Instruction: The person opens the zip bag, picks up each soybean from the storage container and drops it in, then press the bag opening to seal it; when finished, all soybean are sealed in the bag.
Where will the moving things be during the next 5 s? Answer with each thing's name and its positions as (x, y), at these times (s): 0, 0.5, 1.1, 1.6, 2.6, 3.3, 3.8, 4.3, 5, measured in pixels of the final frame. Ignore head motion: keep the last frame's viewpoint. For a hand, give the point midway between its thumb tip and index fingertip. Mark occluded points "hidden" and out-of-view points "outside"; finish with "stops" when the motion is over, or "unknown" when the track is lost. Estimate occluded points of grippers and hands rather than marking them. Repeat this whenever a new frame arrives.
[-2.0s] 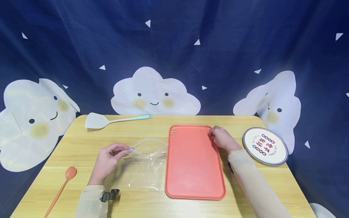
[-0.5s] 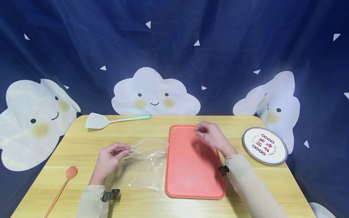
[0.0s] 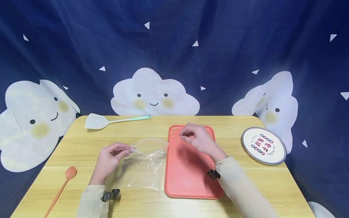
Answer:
soybean: (180, 136) (159, 141) (150, 145) hidden hidden hidden hidden hidden hidden
soybean: (197, 129) (197, 129) (197, 129) (197, 129) (197, 129) (197, 128) (198, 131) (196, 128) (172, 137)
right hand: (179, 137) (158, 143) (149, 146) (160, 136) (196, 132) (196, 131) (197, 132) (194, 130) (169, 138)

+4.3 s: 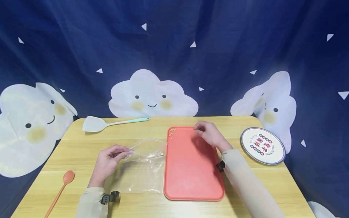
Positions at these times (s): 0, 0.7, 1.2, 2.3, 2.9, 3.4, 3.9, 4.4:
soybean: (195, 129) (170, 139) (149, 146) hidden hidden hidden hidden hidden
right hand: (193, 131) (168, 140) (148, 147) (173, 132) (171, 138) (170, 140) (171, 139) (173, 137)

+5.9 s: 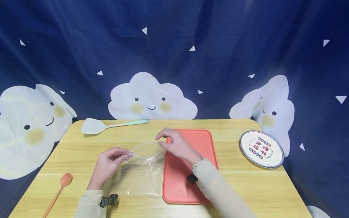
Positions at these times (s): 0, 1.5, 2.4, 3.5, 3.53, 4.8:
soybean: hidden (171, 135) (173, 135) (155, 146) (154, 146) hidden
right hand: (156, 142) (169, 137) (172, 137) (154, 148) (153, 148) (168, 133)

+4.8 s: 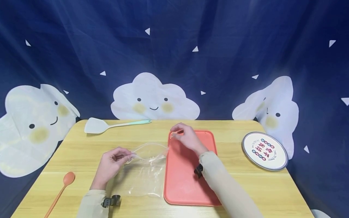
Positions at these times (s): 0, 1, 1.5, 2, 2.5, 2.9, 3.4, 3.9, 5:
soybean: hidden (172, 137) (172, 137) (175, 135) (177, 135) (170, 141) (151, 150) hidden hidden
right hand: (170, 134) (171, 138) (171, 139) (173, 136) (175, 136) (168, 143) (150, 151) (148, 152) (170, 139)

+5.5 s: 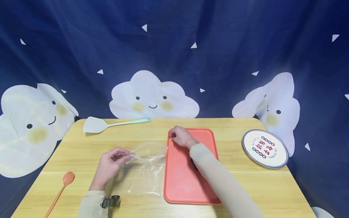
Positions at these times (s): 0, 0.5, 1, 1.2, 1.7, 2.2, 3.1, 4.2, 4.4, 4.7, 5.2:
right hand: (170, 139) (170, 141) (169, 144) (171, 142) (176, 138) (170, 143) (145, 154) (168, 151) stops

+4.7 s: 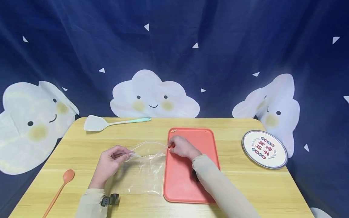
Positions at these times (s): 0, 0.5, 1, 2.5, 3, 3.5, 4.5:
soybean: (170, 148) (169, 147) (171, 145) (148, 148) hidden hidden hidden
right hand: (168, 150) (168, 150) (171, 146) (147, 149) (145, 150) (162, 131) (174, 133)

